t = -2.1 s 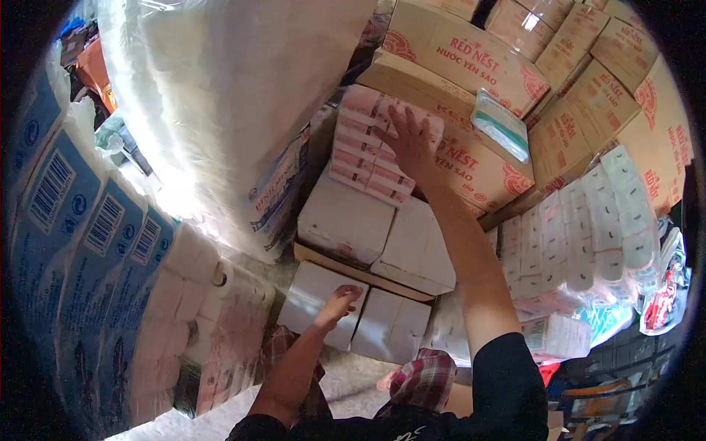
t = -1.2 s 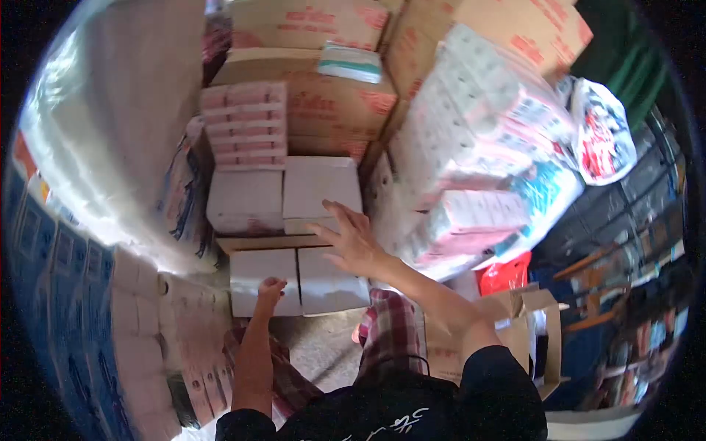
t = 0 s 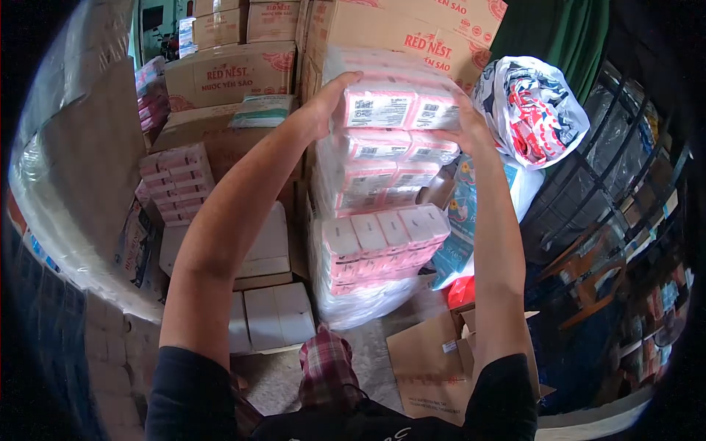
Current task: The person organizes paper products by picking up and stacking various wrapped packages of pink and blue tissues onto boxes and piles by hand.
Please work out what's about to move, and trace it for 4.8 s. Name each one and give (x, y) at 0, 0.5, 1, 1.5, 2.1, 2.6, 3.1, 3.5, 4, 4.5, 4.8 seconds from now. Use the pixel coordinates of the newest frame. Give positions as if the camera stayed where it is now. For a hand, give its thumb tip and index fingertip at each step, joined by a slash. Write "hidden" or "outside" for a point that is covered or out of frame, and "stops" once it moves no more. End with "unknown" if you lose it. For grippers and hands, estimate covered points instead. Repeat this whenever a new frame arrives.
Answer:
pink wrapped tissue pack: (395, 90) (387, 77) (196, 290) (208, 351) (228, 246) (246, 180) (244, 176) (239, 175) (235, 179) stops
pink wrapped tissue pack: (395, 144) (395, 144) (395, 144) (395, 144) (395, 144) (395, 144) (395, 144) (395, 144) (395, 144) (395, 144) (389, 111)
left hand: (363, 71)/(370, 91) (321, 94)/(325, 80) (171, 268)/(197, 248) (165, 352)/(182, 337) (202, 307)/(215, 309) (216, 293)/(227, 293) (217, 287)/(227, 288) (219, 289)/(227, 287) (215, 291)/(222, 287) (221, 292)/(228, 291) (225, 299)/(232, 298)
right hand: (458, 86)/(452, 91) (463, 110)/(455, 103) (222, 379)/(199, 377) (229, 309)/(237, 275) (245, 238)/(250, 218) (260, 166)/(270, 148) (257, 176)/(266, 159) (239, 233)/(239, 218) (234, 233)/(236, 216) (369, 158)/(376, 157) (416, 130)/(403, 159)

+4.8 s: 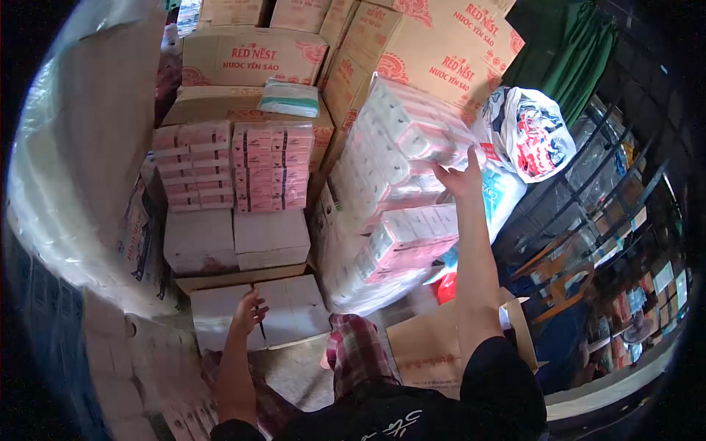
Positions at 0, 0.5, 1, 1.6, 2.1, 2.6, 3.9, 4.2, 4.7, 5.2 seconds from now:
pink wrapped tissue pack: (428, 121) (424, 114) (421, 116) (276, 268) (258, 378) (191, 213) (190, 188) stops
right hand: (470, 144)/(446, 164) (453, 108)/(431, 116) (454, 131)/(447, 122) (384, 294)/(368, 272) (332, 330)/(307, 338) (245, 219)/(233, 220) (232, 245)/(237, 230) (275, 296)/(273, 286) (370, 306)/(363, 292) (439, 243)/(431, 237)

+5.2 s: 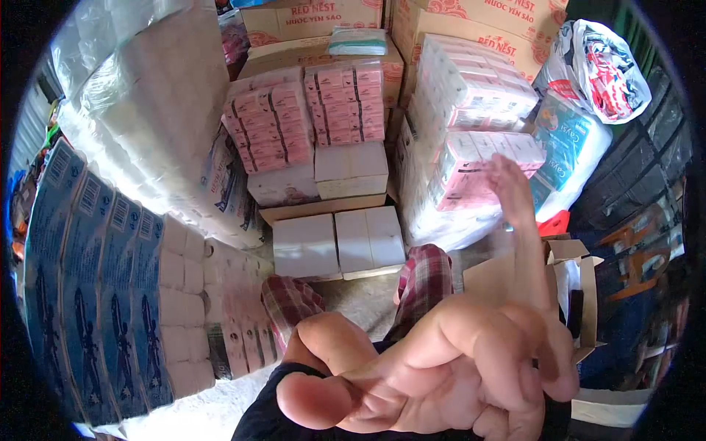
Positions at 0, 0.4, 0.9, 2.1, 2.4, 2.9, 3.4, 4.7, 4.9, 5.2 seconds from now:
pink wrapped tissue pack: (480, 77) (479, 79) (477, 73) (356, 186) (329, 276) (347, 152) (349, 115) (339, 113) (346, 110) (346, 110)
left hand: (243, 377)/(542, 393) (248, 358)/(524, 365) (241, 274)/(448, 237) (293, 191)/(313, 178) (267, 233)/(282, 217) (287, 142)/(299, 145) (318, 189)/(322, 189) (334, 218)/(331, 219) stops
right hand: (499, 163)/(493, 157) (510, 99)/(493, 115) (501, 76)/(491, 95) (456, 190)/(433, 184) (405, 239)/(381, 242) (407, 164)/(394, 163) (370, 141)/(366, 137) (342, 173)/(335, 161) (340, 176)/(336, 161) (350, 205)/(344, 190)

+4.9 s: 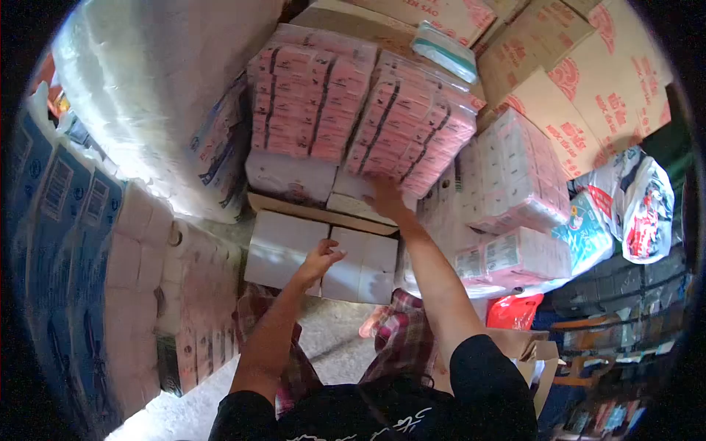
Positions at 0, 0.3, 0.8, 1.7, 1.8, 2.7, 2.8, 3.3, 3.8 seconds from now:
pink wrapped tissue pack: (516, 258) (516, 258) (516, 258) (522, 257) (522, 258) (312, 166) (296, 146) (295, 125) (293, 118)
left hand: (347, 254)/(339, 247) (344, 251)/(336, 246) (337, 291)/(330, 285) (502, 289)/(481, 244) (504, 289)/(481, 247) (295, 206)/(315, 206) (284, 183)/(302, 185) (257, 170)/(249, 172) (278, 153)/(232, 148)
right hand: (365, 198)/(367, 177) (375, 248)/(374, 227) (556, 290)/(572, 274) (558, 271)/(543, 257) (560, 274)/(543, 257) (339, 169)/(331, 101) (309, 137)/(304, 82) (312, 190)/(302, 146) (306, 177)/(290, 138)

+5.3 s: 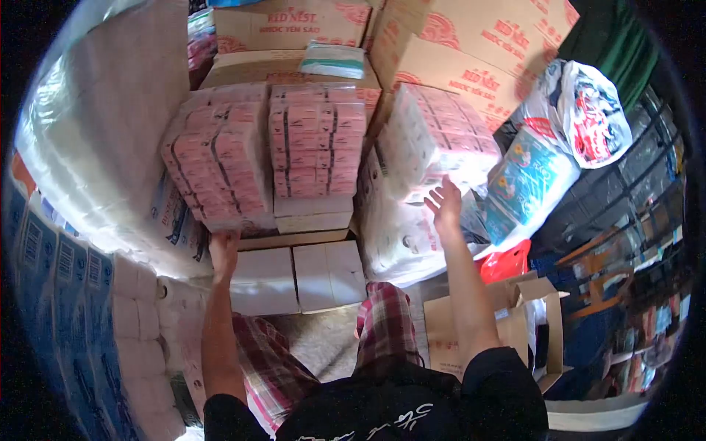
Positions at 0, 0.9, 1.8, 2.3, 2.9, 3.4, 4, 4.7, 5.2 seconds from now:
pink wrapped tissue pack: (447, 132) (452, 127) (363, 266) (319, 274) (320, 168) (318, 160) (320, 169) (318, 169) (314, 167)
left hand: (238, 232)/(234, 231) (262, 289)/(253, 286) (270, 281)/(301, 262) (263, 273)/(267, 263) (294, 190)/(270, 185) (298, 189)/(297, 190) (311, 187)/(279, 195) (309, 190)/(274, 201) (310, 222)/(302, 222)
right hand: (445, 178)/(447, 181) (466, 125)/(448, 125) (448, 281)/(427, 278) (393, 254)/(375, 249) (370, 197)/(370, 188) (330, 182)/(340, 173) (343, 177)/(362, 164) (347, 177)/(368, 163) (448, 186)/(439, 192)

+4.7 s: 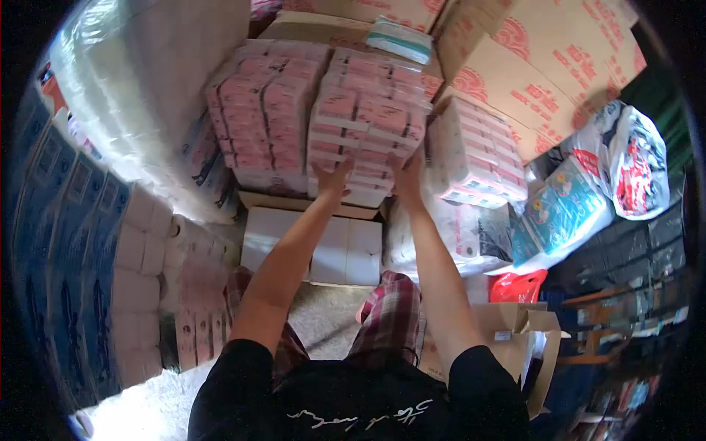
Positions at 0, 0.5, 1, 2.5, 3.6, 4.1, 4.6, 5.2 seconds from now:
pink wrapped tissue pack: (483, 149) (483, 149) (491, 157) (290, 302) (276, 200) (274, 201) (259, 196) (265, 192)
left hand: (351, 161)/(312, 164) (344, 194)/(335, 192) (313, 282)/(315, 287) (251, 299)/(260, 290) (245, 172)/(256, 173) (240, 187)/(219, 197) (241, 203)/(243, 206) (248, 200)/(254, 197)
right hand: (393, 158)/(416, 149) (490, 193)/(478, 197) (496, 158)/(476, 169) (367, 274)/(351, 275) (370, 261)/(356, 260) (339, 246)/(343, 232) (284, 210)/(289, 201) (398, 207)/(394, 201)

